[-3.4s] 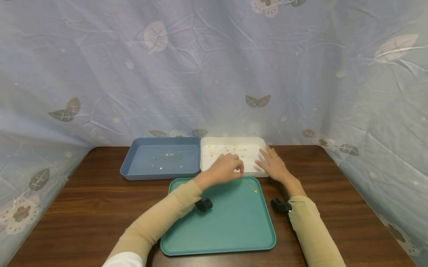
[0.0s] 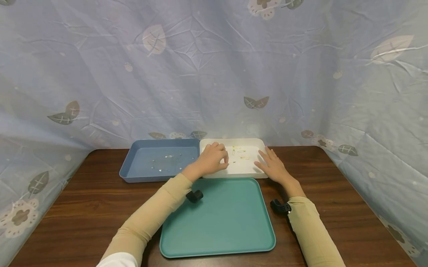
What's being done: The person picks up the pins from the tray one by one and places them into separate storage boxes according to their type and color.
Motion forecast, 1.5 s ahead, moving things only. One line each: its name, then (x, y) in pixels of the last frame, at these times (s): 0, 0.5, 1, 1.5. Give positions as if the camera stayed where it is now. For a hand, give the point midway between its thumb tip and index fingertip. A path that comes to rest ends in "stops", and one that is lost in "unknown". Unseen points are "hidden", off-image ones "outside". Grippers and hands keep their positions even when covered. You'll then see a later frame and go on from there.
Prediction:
gold safety pin: (231, 162) (225, 156) stops
left hand: (226, 163) (221, 157) stops

